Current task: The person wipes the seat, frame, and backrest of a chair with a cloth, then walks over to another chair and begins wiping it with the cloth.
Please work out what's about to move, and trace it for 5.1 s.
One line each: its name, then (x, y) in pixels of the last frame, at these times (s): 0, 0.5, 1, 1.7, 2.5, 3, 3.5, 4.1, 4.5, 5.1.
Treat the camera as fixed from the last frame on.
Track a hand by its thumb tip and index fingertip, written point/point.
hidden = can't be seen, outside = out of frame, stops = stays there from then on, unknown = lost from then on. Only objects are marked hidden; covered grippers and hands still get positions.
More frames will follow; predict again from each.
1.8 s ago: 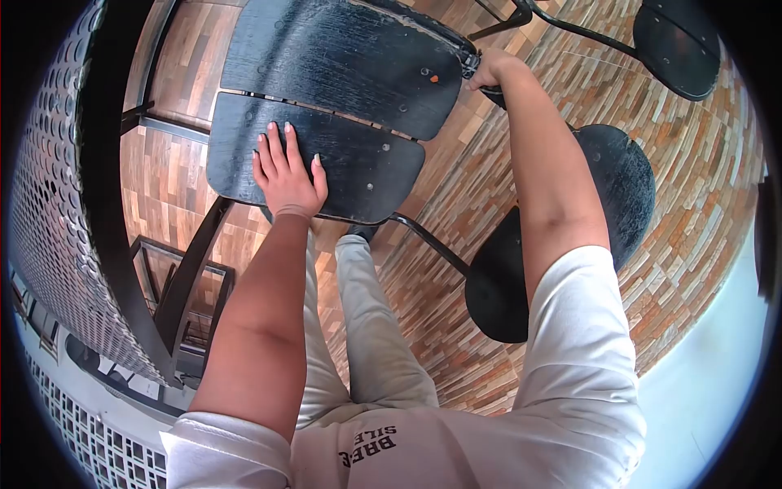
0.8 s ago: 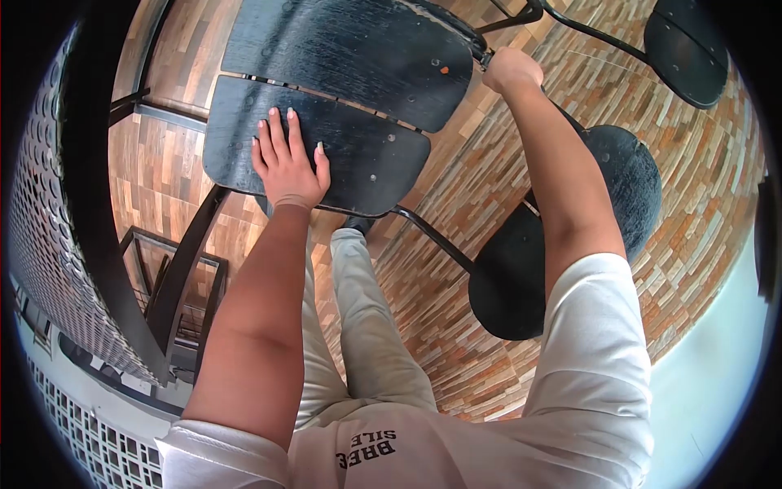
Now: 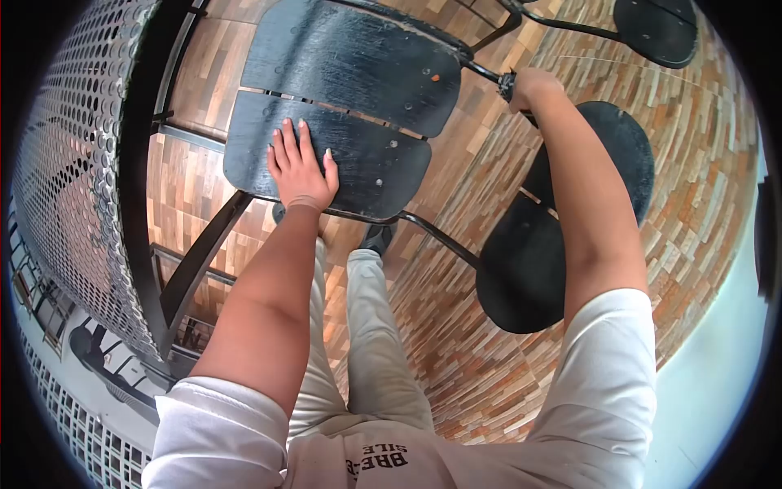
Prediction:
dark checked cloth: (507, 86) (499, 81) (469, 62) (508, 84) (469, 64) (499, 84) (472, 67) (515, 90) (479, 71) (468, 63)
right hand: (522, 106)/(524, 96) (511, 93)/(514, 88) (482, 76)/(484, 73) (523, 100)/(521, 97) (483, 75)/(483, 70) (512, 96)/(513, 88) (484, 75)/(484, 70) (529, 110)/(530, 102) (496, 82)/(496, 77) (478, 79)/(482, 72)

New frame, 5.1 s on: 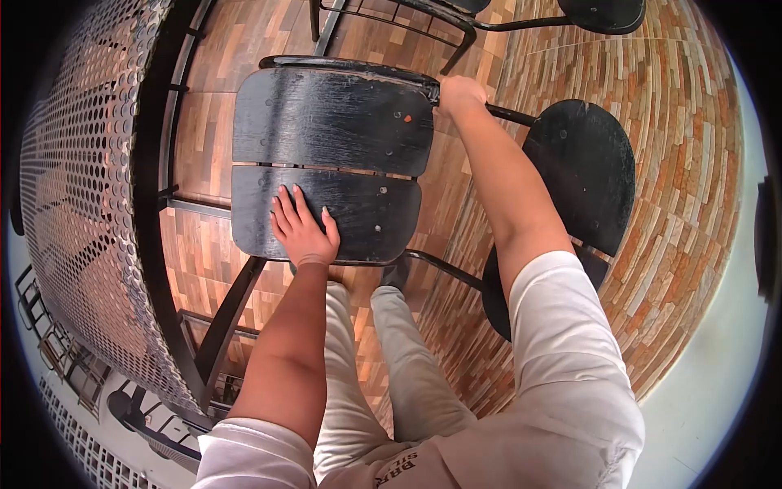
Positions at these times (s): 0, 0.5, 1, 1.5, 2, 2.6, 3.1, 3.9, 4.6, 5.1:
dark checked cloth: (435, 93) (482, 109) (443, 98) (434, 93) (429, 153) (431, 486) (394, 486) (550, 363) (542, 124) (605, 126)
left hand: (322, 210)/(293, 184) (322, 211)/(294, 185) (321, 210)/(292, 185) (323, 210)/(294, 185) (327, 215)/(295, 190) (396, 472)/(402, 460) outside/(387, 485) (554, 354)/(529, 344) (556, 144)/(526, 120) (609, 134)/(581, 101)
right hand: (448, 106)/(450, 97) (499, 126)/(504, 118) (457, 103)/(457, 101) (451, 101)/(450, 96) (422, 175)/(441, 158) outside outside/(421, 453) (627, 267)/(631, 277) (576, 263)/(572, 262) (581, 262)/(580, 259)

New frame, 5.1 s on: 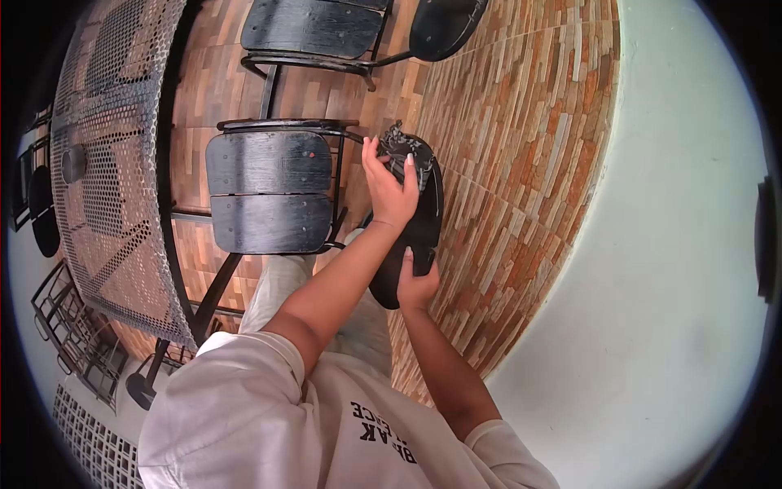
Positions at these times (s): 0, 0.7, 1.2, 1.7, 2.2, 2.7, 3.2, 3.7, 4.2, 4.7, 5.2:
dark checked cloth: (404, 154) (409, 170) (387, 161) (392, 163) (413, 179) (407, 215) (396, 194) (385, 175) (382, 241) (381, 258) (370, 258)
left hand: (406, 161)/(382, 142) (421, 178)/(386, 159) (405, 154)/(369, 140) (415, 164)/(382, 137) (442, 200)/(428, 158) (434, 245)/(426, 204) unknown
right hand: (407, 251)/(418, 248) (408, 252)/(421, 249) (414, 255)/(421, 249) (431, 262)/(423, 256) (436, 258)/(428, 250) stops

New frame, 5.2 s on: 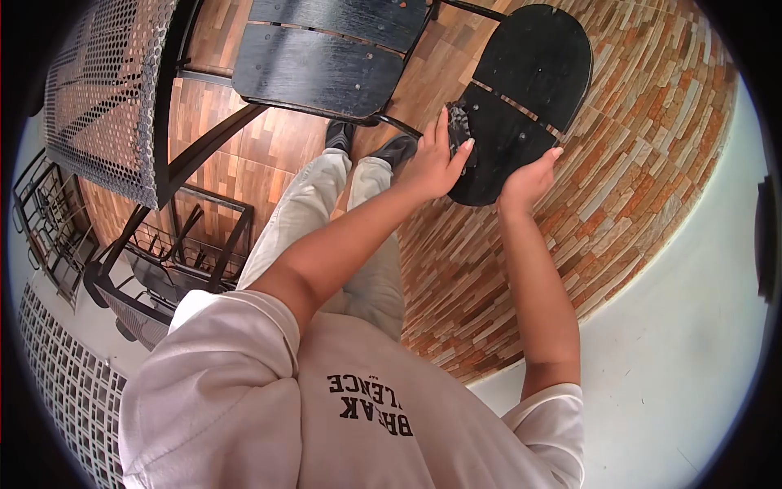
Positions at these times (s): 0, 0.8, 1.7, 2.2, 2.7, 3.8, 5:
dark checked cloth: (456, 132) (589, 72) (517, 20) (587, 99) hidden (560, 80) (524, 142)
left hand: (470, 145)/(442, 112) (605, 107)/(613, 70) (519, 10)/(520, 7) (579, 139)/(583, 138) (579, 24)/(577, 8) (571, 78)/(556, 34) (523, 164)/(525, 117)

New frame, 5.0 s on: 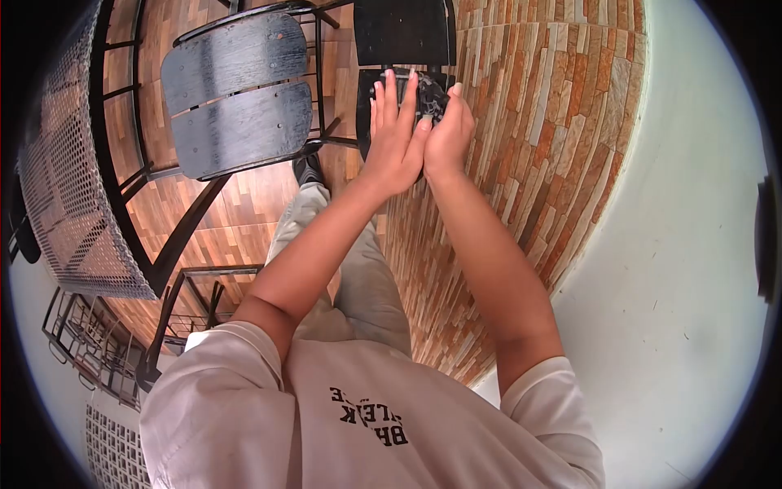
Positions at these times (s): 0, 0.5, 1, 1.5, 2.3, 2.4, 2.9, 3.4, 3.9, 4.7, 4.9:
dark checked cloth: (415, 98) (385, 133) (371, 86) (376, 81) (372, 84) (375, 79) (391, 53) (256, 258) (197, 325) (208, 329) (203, 325)
black wooden chair with metal frame: (244, 93) (244, 93) (244, 93) (244, 93) (244, 93) (244, 93) (244, 93) (244, 93) (222, 98) (171, 111) (163, 111)
left hand: (425, 120)/(404, 74) (396, 147)/(366, 118) (386, 88)/(358, 63) (398, 92)/(370, 61) (376, 81)/(344, 66) unknown
right hand: (460, 88)/(429, 91) (467, 92)/(436, 85) (453, 97)/(428, 89) (456, 111)/(438, 100) (455, 111)/(437, 102) (455, 113)/(435, 104) (453, 111)/(435, 103) (436, 89)/(441, 99) (416, 82)/(457, 103) (335, 71)/(377, 71) (305, 79)/(340, 66)

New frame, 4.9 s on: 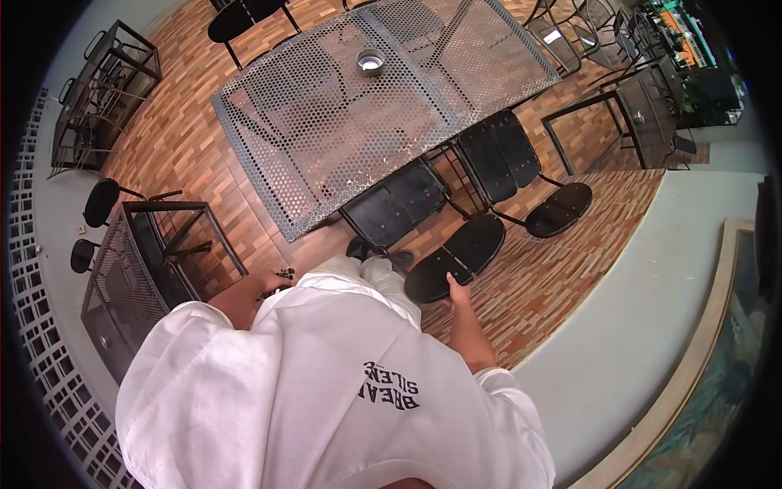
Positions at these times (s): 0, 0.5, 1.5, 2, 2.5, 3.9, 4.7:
dark checked cloth: (280, 280) (290, 321) (237, 330) (180, 280) (147, 210) (192, 86) (261, 71)
black wooden chair with metal frame: (398, 204) (398, 205) (373, 211) stops
left hand: (293, 284)/(279, 288) (299, 327)/(287, 328) (236, 325)/(235, 327) (177, 282)/(180, 278) (140, 205)/(141, 204) (144, 87)/(146, 85) (162, 53)/(157, 60)
right hand: (447, 273)/(454, 277) (429, 277)/(432, 278) (378, 295)/(389, 296) (218, 258)/(240, 243) (144, 209)/(149, 205) (187, 96)/(195, 90) (259, 74)/(262, 71)

